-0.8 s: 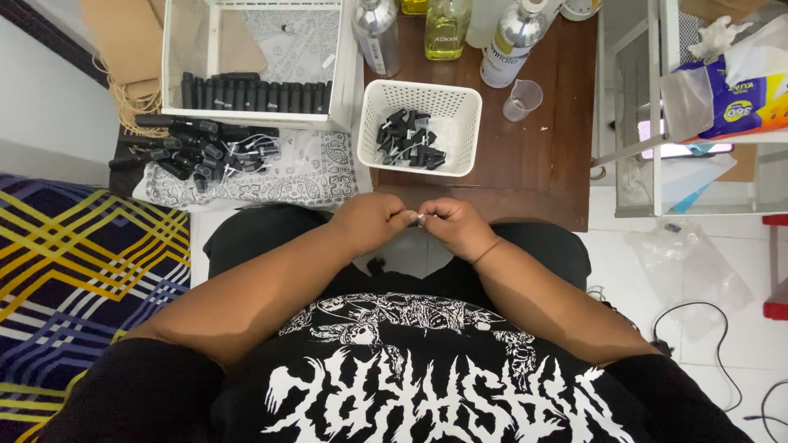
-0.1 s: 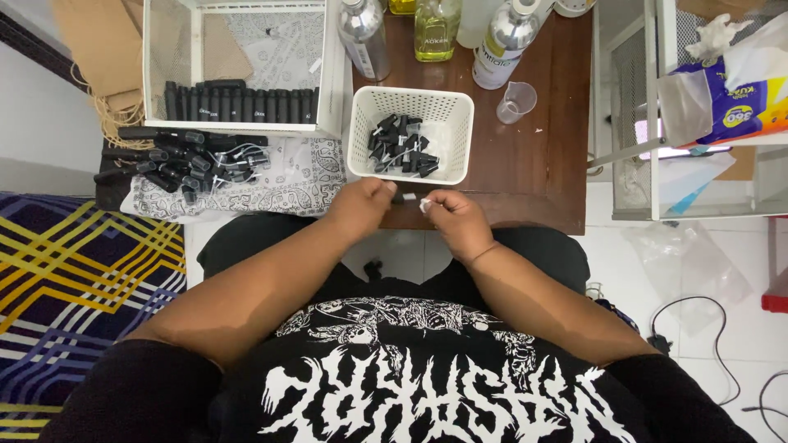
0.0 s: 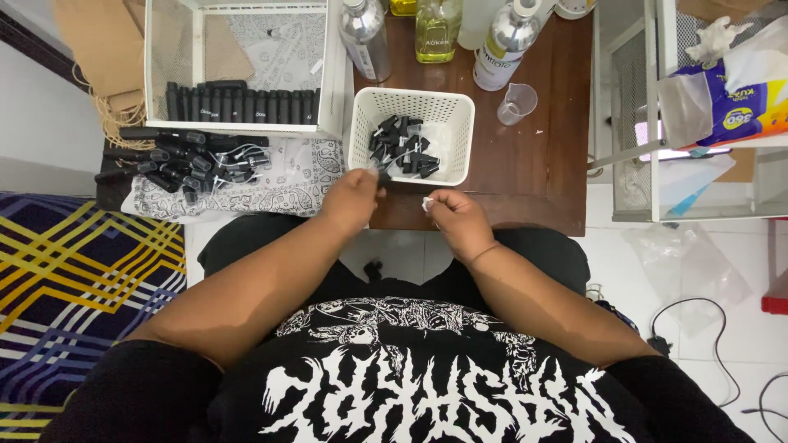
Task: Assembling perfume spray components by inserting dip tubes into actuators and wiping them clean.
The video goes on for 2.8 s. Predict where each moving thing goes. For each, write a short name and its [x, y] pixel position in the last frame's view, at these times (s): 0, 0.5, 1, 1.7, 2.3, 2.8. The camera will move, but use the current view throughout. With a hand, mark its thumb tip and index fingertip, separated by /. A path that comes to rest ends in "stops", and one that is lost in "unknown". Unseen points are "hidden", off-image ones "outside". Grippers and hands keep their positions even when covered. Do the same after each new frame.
left hand: [378, 175]/[385, 189] [336, 184]/[330, 182] [274, 185]/[261, 160] [276, 180]/[259, 159] [298, 177]/[267, 154] [270, 167]/[262, 158]

